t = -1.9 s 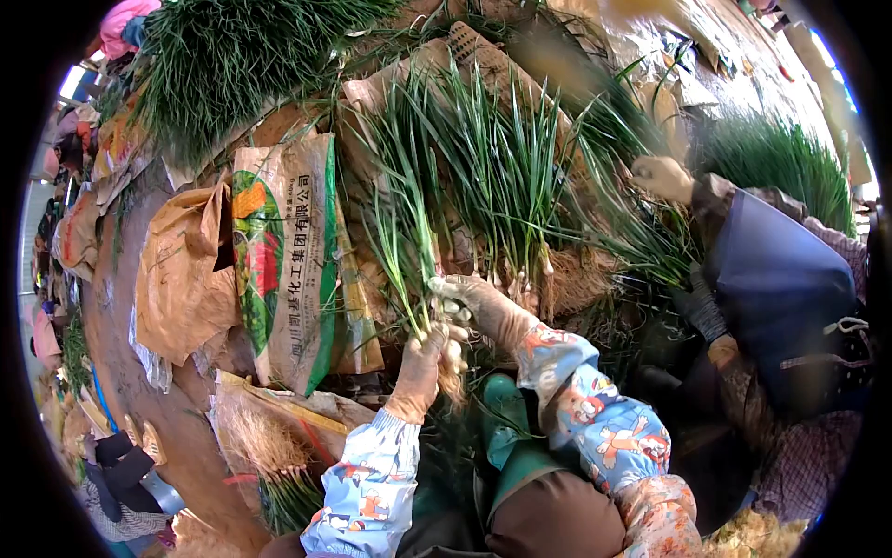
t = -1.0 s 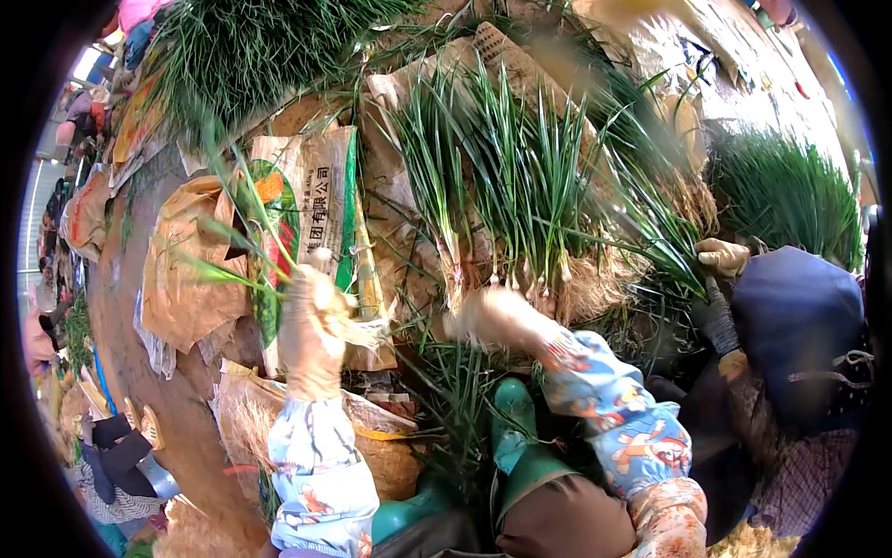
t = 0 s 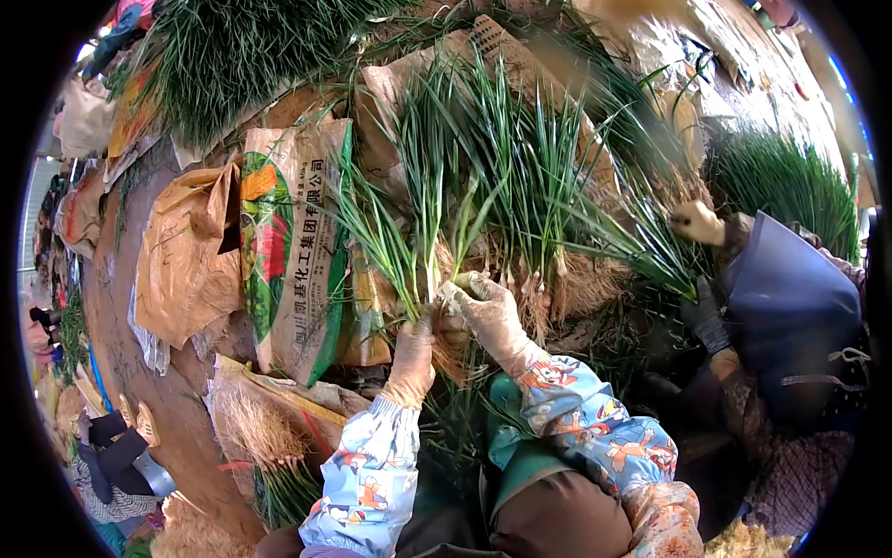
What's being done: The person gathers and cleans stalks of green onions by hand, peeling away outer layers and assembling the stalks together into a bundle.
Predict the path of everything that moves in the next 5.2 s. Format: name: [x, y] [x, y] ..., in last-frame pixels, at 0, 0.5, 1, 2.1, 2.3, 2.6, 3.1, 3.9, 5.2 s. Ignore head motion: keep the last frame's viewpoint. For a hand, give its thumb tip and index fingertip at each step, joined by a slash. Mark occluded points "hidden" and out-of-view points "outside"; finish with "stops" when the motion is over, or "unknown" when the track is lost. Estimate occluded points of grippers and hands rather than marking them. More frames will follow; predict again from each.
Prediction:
bundle of green onions: [401, 272] [398, 280] [410, 279] [389, 268] [382, 277] [389, 275] [349, 277] [355, 265] [356, 275]
left hand: [428, 303]/[443, 307] [412, 323]/[432, 324] [430, 323]/[444, 343] [422, 318]/[435, 325] [407, 322]/[426, 325] [418, 327]/[438, 334] [394, 307]/[408, 319] [414, 298]/[418, 307] [417, 303]/[421, 306]
right hand: [447, 291]/[448, 292] [454, 312]/[442, 318] [469, 279]/[472, 278] [469, 300]/[470, 298] [464, 352]/[466, 342] [418, 304]/[411, 295] [409, 294]/[404, 283] [426, 241]/[433, 232] [441, 265]/[439, 253]

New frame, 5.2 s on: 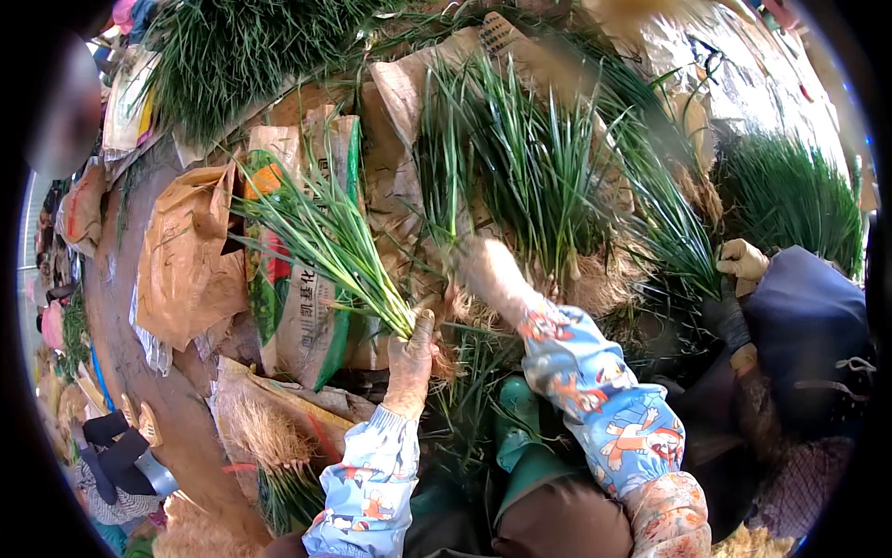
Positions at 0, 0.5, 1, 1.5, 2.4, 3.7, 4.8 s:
bundle of green onions: [365, 279] [369, 290] [376, 289] [370, 278] [349, 281] [381, 291] [315, 294]
left hand: [429, 309]/[432, 310] [411, 321]/[432, 327] [397, 327]/[416, 335] [430, 313]/[433, 308] [426, 319]/[430, 315] [405, 333]/[421, 335] [369, 340]/[370, 337]
right hand: [452, 268]/[450, 256] [482, 301]/[477, 301] [477, 288]/[485, 285] [456, 225]/[462, 220] [453, 267]/[453, 252] [438, 302]/[439, 298] [476, 318]/[487, 308]

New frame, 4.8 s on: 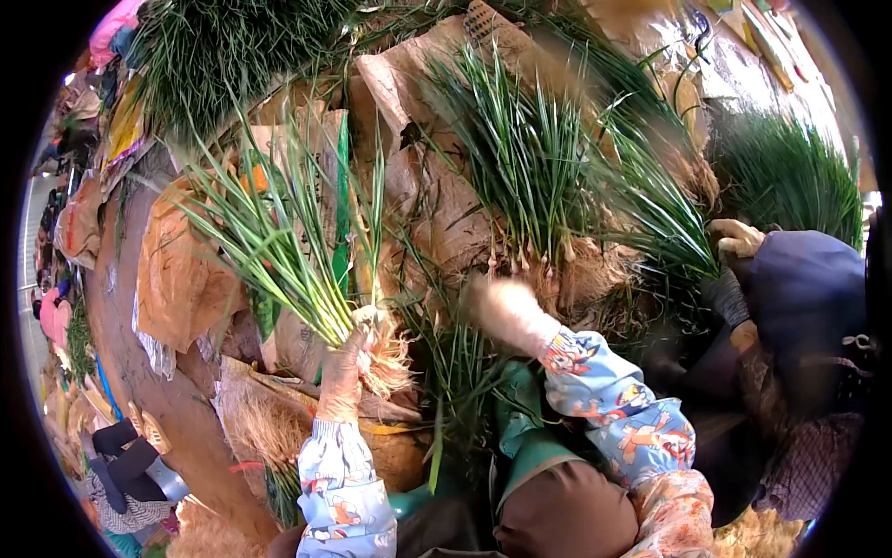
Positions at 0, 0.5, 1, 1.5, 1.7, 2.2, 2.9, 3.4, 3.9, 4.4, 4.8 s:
bundle of green onions: [309, 286] [357, 264] [397, 281] [400, 281] [355, 282] [354, 272] [401, 274] [365, 278] [377, 272] [385, 279] [378, 287]
left hand: [364, 328]/[366, 326] [422, 322]/[425, 320] [432, 334]/[446, 341] [441, 329]/[447, 338] [387, 334]/[396, 336] [401, 318]/[416, 293] [452, 326]/[458, 331] [401, 325]/[414, 321] [432, 319]/[445, 319] [441, 321]/[448, 323] [418, 328]/[431, 332]
right hand: [471, 302]/[482, 293] [462, 261]/[457, 258] [466, 299]/[466, 302] [445, 294]/[456, 291] [481, 271]/[491, 274] [465, 302]/[466, 299] [468, 282]/[469, 277] [496, 300]/[495, 299] [488, 236]/[498, 230] [484, 220]/[486, 204] [495, 281]/[505, 269]

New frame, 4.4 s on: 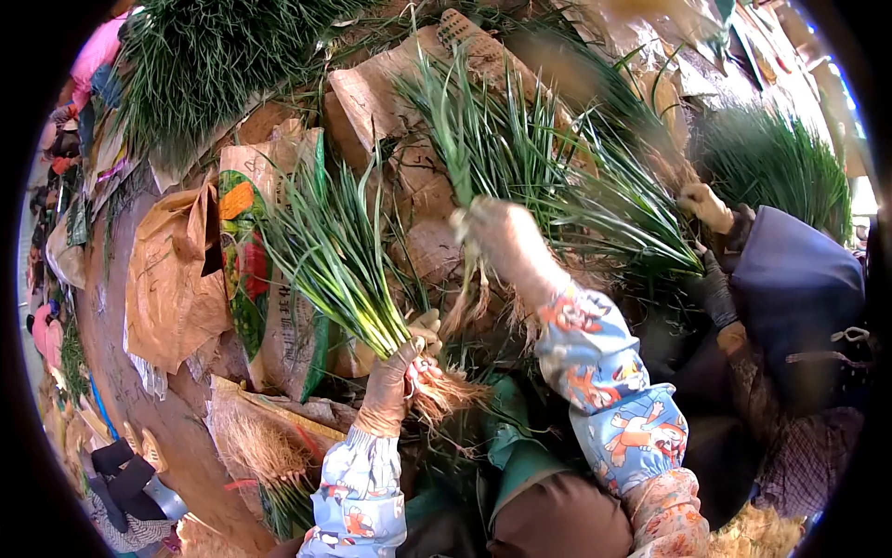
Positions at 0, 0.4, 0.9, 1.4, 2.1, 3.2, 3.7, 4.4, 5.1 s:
bundle of green onions: [360, 300] [350, 310] [379, 290] [372, 305] [366, 300] [375, 301] [386, 300] [399, 299] [342, 309]
left hand: [416, 340]/[424, 341] [390, 350]/[404, 352] [438, 338]/[443, 341] [399, 350]/[407, 359] [405, 345]/[419, 335] [411, 351]/[427, 328] [417, 348]/[430, 341] [442, 342]/[454, 344] [372, 364]/[393, 339]
right hand: [457, 236]/[458, 220] [473, 295]/[483, 282] [453, 297]/[456, 284] [432, 303]/[423, 321] [515, 251]/[526, 244] [509, 264]/[531, 271] [505, 246]/[514, 249] [452, 304]/[455, 300] [486, 309]/[495, 304]

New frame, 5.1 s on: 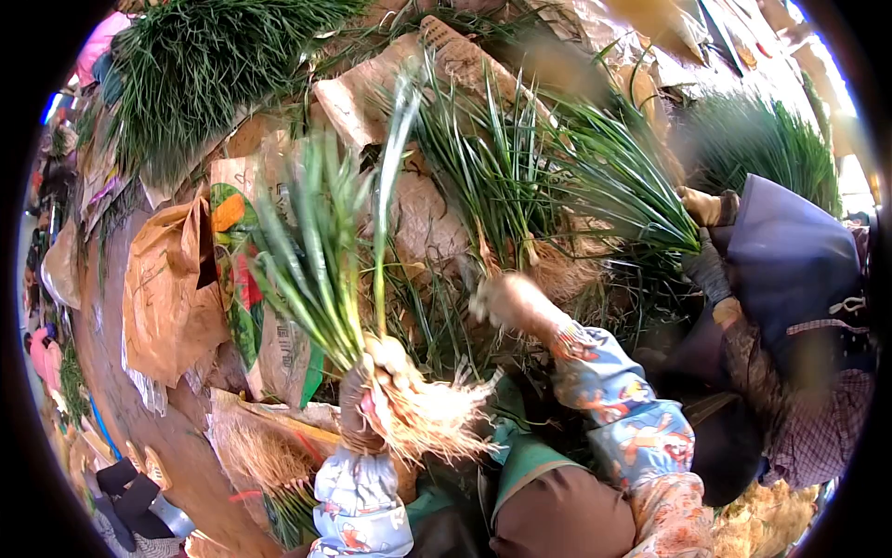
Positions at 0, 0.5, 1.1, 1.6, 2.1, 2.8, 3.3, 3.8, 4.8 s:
bundle of green onions: [334, 307] [376, 288] [361, 297] [384, 306] [370, 318] [371, 328] [373, 324] [369, 315] [385, 305]
left hand: [366, 358]/[385, 335] [439, 326]/[445, 323] [402, 340]/[412, 320] [429, 346]/[431, 344] [422, 361]/[432, 348] [429, 372]/[430, 366] [419, 371]/[431, 373] [393, 374]/[407, 372] [447, 350]/[450, 344]
right hand: [477, 305]/[486, 300] [464, 269]/[458, 253] [478, 301]/[492, 294] [439, 306]/[452, 304] [474, 315]/[476, 309] [441, 312]/[444, 319] [444, 314]/[445, 309] [418, 342]/[404, 341] [464, 300]/[468, 296]

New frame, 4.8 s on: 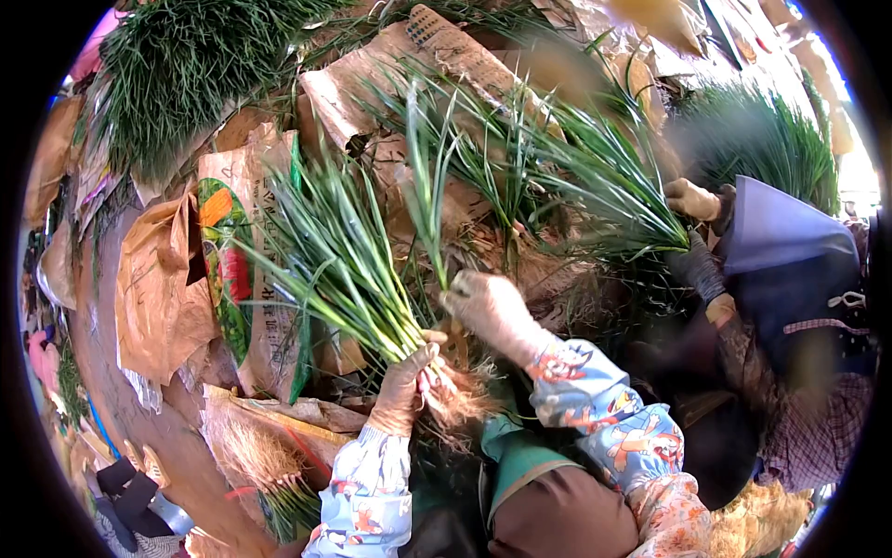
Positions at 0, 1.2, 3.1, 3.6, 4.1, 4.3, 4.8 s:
bundle of green onions: [369, 300] [326, 288] [375, 298] [363, 305] [255, 290] [299, 281] [363, 297]
left hand: [432, 346]/[437, 339] [373, 351]/[385, 325] [425, 340]/[430, 336] [399, 348]/[412, 344] [325, 330]/[337, 313] [318, 318]/[344, 287] [412, 343]/[409, 310]
right hand: [451, 294]/[455, 289] [467, 341]/[461, 341] [446, 281]/[455, 278] [405, 315]/[399, 309] [455, 383]/[460, 380] [489, 236]/[494, 238] [468, 197]/[483, 188]

